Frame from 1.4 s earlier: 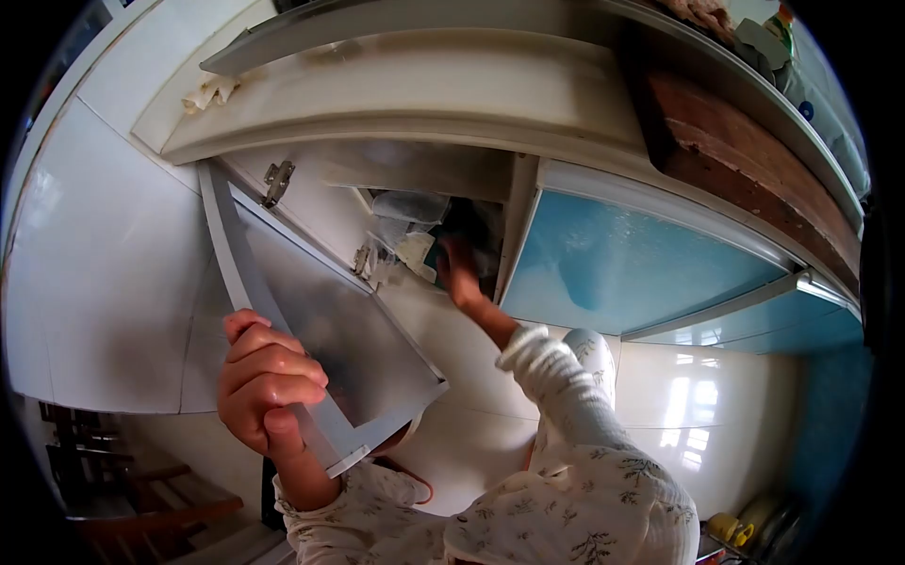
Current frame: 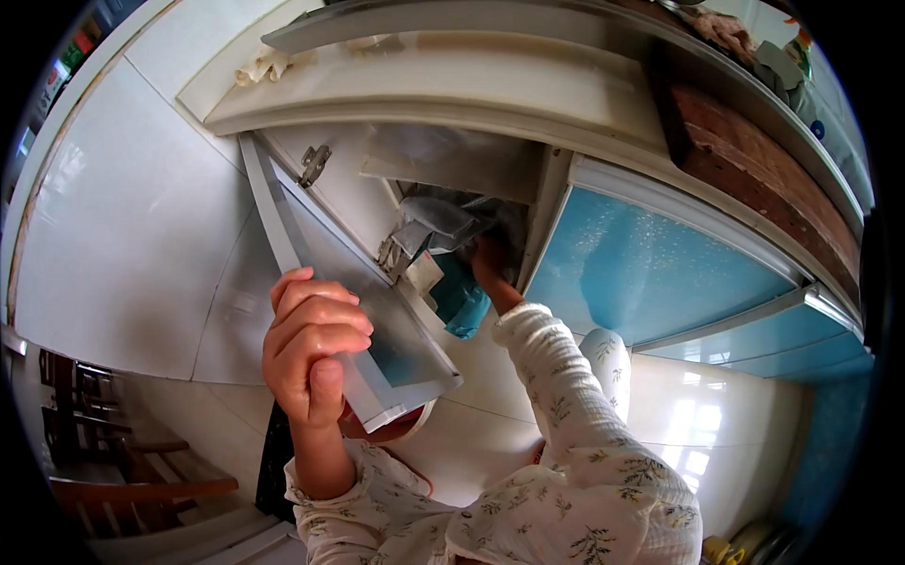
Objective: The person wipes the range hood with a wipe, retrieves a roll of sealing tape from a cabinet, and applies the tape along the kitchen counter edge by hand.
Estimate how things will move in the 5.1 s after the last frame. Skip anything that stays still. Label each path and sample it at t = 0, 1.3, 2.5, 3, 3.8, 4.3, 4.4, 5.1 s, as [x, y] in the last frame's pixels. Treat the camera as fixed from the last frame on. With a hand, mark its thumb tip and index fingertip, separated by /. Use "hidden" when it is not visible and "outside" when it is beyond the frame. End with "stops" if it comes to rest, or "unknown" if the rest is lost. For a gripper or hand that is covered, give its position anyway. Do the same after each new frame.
teal plastic bag: [458, 294] [463, 245] [462, 219] [463, 218] [452, 223] stops
left hand: [331, 367]/[354, 347] [335, 357]/[365, 338] [479, 245]/[468, 245] [463, 225]/[453, 225] [456, 256]/[449, 254] stops
right hand: [473, 240]/[478, 239] [458, 230]/[461, 224] [421, 363]/[409, 344] [459, 368]/[450, 355] [456, 245]/[453, 249] [460, 248]/[459, 251] [461, 248]/[460, 252] [466, 251]/[467, 252]

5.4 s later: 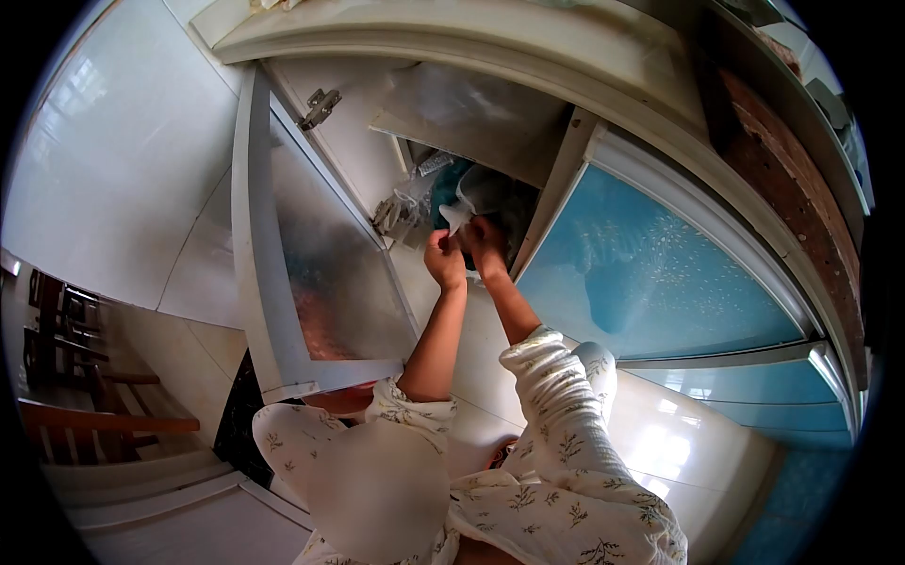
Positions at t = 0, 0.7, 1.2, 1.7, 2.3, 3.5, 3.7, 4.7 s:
teal plastic bag: [455, 195] [452, 182] [459, 183] [471, 200] [469, 269] [490, 324] [477, 330] [464, 329]
long white tape strip: [455, 215] [429, 214] [438, 212] [453, 265] [491, 310] [479, 351] [487, 351] [505, 319]
left hand: [450, 234]/[444, 228] [410, 212]/[404, 207] [411, 216]/[403, 208] [428, 276]/[413, 265] [488, 349]/[476, 335] [481, 369]/[474, 364] [485, 369]/[485, 356] [463, 347]/[464, 328]
right hand: [469, 224]/[469, 225] [482, 232]/[494, 219] [444, 235]/[444, 217] [466, 230]/[466, 221] [478, 343]/[474, 319] [496, 347]/[494, 345] [485, 352]/[482, 343] [529, 334]/[520, 325]

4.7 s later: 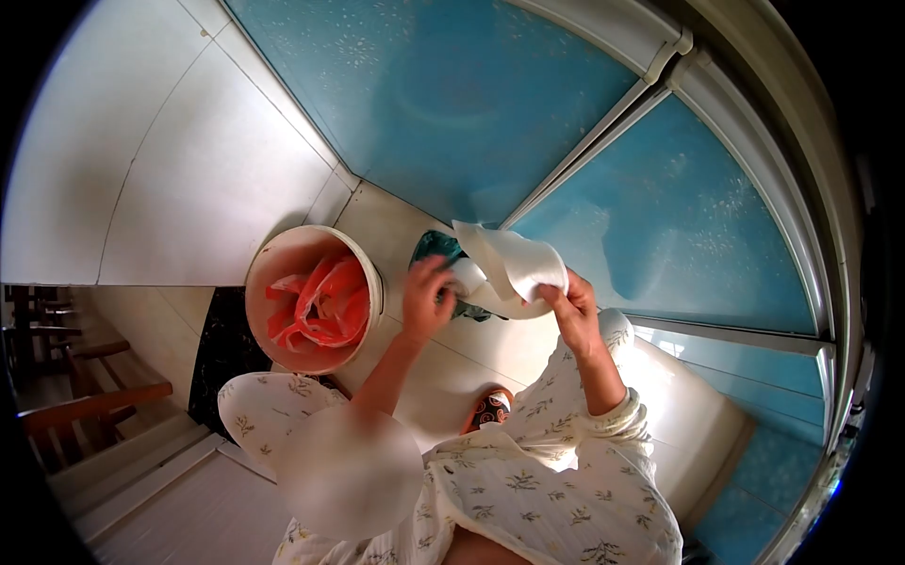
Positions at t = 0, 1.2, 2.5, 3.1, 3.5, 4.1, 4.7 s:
teal plastic bag: [447, 268] [423, 334] [435, 345] stops
long white tape strip: [512, 268] [683, 307] [315, 314] hidden hidden hidden hidden
left hand: [452, 292]/[453, 271] [437, 315]/[435, 298] [241, 259]/[291, 226] unknown
right hand: [540, 288]/[529, 276] [823, 383]/[819, 387] [397, 410]/[412, 402] unknown

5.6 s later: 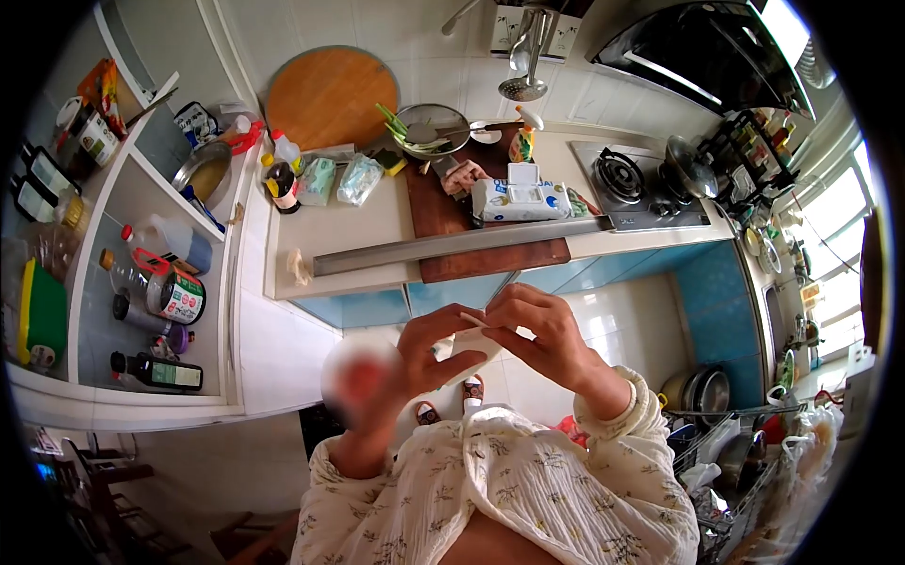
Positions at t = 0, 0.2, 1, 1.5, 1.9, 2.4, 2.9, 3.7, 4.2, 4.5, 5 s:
long white tape strip: [472, 343] [489, 334] [617, 242] [614, 268] [582, 279] [533, 315] [521, 318] [547, 321] [522, 339] [529, 351] [518, 344]
left hand: [486, 358]/[486, 332] [495, 375]/[495, 351] [473, 371]/[470, 364] [444, 365]/[443, 361] [395, 344]/[391, 334] [336, 345]/[330, 340] [301, 341]/[298, 333] [269, 348]/[267, 345] [284, 357]/[280, 352] [415, 345]/[417, 317] [510, 355]/[506, 344]
right hand: [490, 332]/[492, 323] [508, 308]/[514, 298] unknown

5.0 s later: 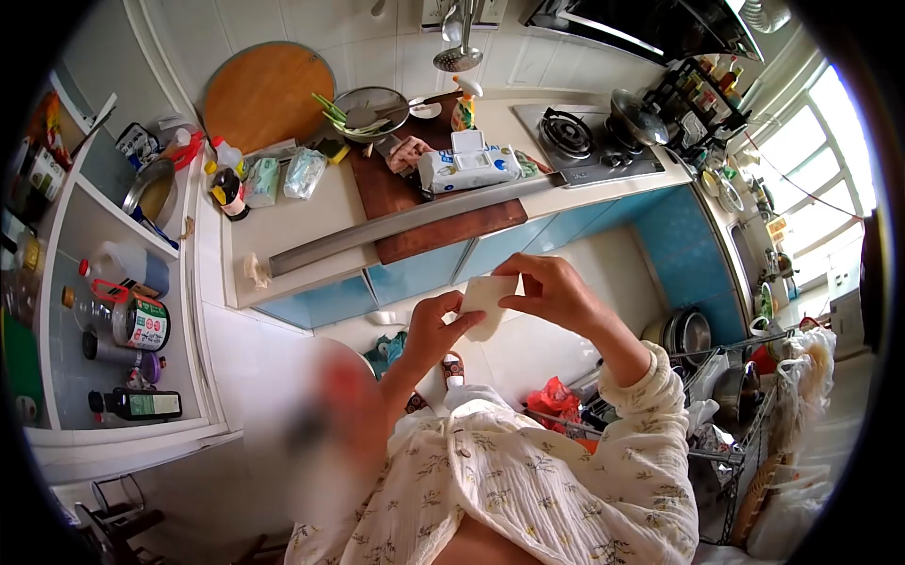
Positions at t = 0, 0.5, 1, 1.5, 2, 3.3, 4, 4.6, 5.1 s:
long white tape strip: [486, 302] [437, 326] [399, 331] [407, 317] [417, 285] [538, 231] [479, 183] [452, 206] [473, 193]
left hand: [480, 316]/[474, 306] [428, 318]/[427, 315] [399, 330]/[401, 315] [419, 325]/[415, 299] [442, 326]/[447, 317] [377, 372]/[375, 367] [258, 261]/[244, 262] [262, 273]/[252, 267] [537, 200]/[544, 184]
right hand: [505, 299]/[501, 278] [456, 321]/[454, 291] [418, 318]/[420, 309] [410, 315]/[373, 283] [439, 228]/[384, 225] [670, 103]/[667, 101] [568, 166]/[568, 169] [562, 178]/[564, 177] [561, 174]/[563, 172]

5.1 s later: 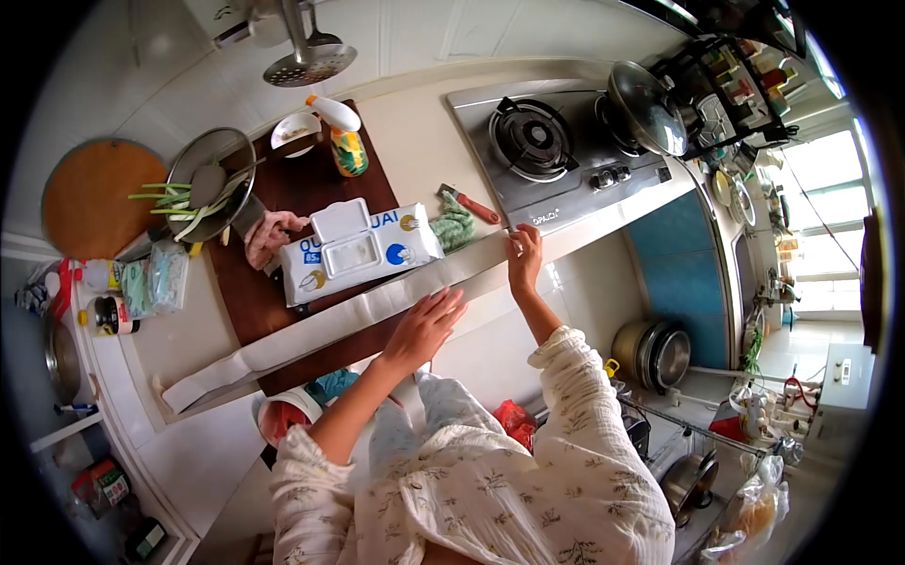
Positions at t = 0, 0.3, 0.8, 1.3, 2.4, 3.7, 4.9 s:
long white tape strip: [353, 315] [365, 310] [371, 306] [371, 308] [335, 329] [270, 363] [263, 373]
left hand: [449, 330]/[463, 303] [462, 310]/[467, 277] [467, 299]/[468, 270] [477, 288]/[482, 259] [382, 330]/[382, 317] [188, 409]/[182, 416] [229, 405]/[224, 392]
right hand: [508, 240]/[512, 236] [508, 241]/[512, 235] [503, 250]/[512, 238] [495, 257]/[507, 236] [447, 298]/[439, 285] [364, 309]/[365, 305] [272, 382]/[253, 376]

